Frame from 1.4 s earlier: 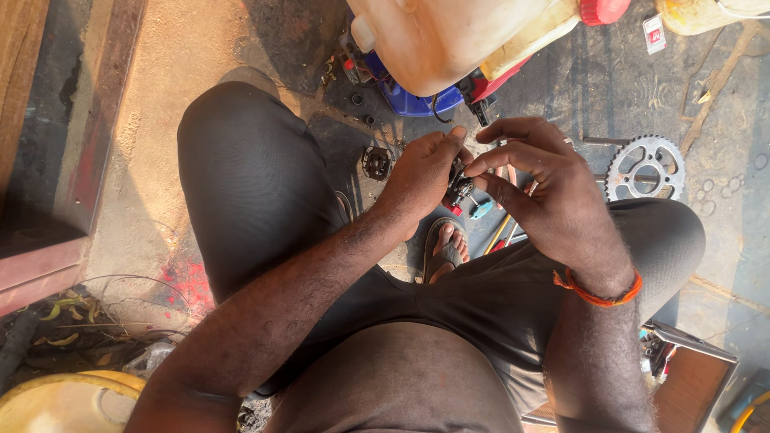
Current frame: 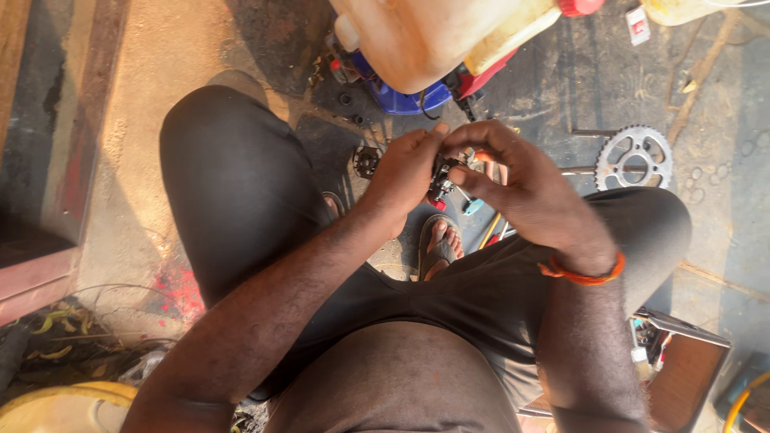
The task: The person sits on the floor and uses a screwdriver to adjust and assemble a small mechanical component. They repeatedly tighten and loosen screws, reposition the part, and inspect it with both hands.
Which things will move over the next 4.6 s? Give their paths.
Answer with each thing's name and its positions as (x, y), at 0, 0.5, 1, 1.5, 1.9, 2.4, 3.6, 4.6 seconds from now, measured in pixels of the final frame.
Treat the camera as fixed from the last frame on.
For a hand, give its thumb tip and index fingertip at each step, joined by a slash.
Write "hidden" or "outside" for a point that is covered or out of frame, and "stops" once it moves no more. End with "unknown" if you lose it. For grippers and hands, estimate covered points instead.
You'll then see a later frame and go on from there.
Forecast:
small metal carburetor with red lever: (442, 180) (435, 167) (443, 164) (439, 164) (448, 165) (476, 157) (468, 159) (472, 151)
green-handled screwdriver: hidden hidden hidden hidden hidden (580, 147) (530, 148) (585, 160)
left hand: (442, 129)/(452, 159) (435, 120)/(444, 147) (441, 118)/(451, 146) (439, 119)/(448, 148) (449, 119)/(461, 143) (466, 145)/(475, 136) (462, 145)/(465, 138) (478, 134)/(475, 128)
right hand: (454, 179)/(453, 140) (595, 172)/(583, 156) (486, 178)/(490, 178) (481, 190)/(488, 192) (638, 154)/(628, 148) (622, 147)/(659, 126) (555, 144)/(581, 142) (557, 162)/(581, 148)

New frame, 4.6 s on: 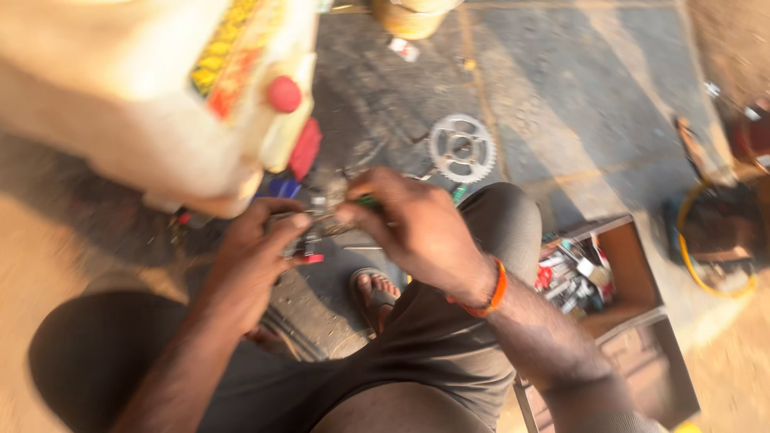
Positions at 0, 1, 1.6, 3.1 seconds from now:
small metal carburetor with red lever: (307, 232) (294, 241) (302, 220) (301, 223)
green-handled screwdriver: (360, 203) (346, 211) stops
left hand: (299, 220)/(299, 212) (290, 222)/(296, 220) (290, 197)/(293, 202) (291, 201)/(286, 203)
right hand: (340, 218)/(353, 196) (323, 227)/(345, 213) (343, 218)/(357, 196) (337, 215)/(353, 205)

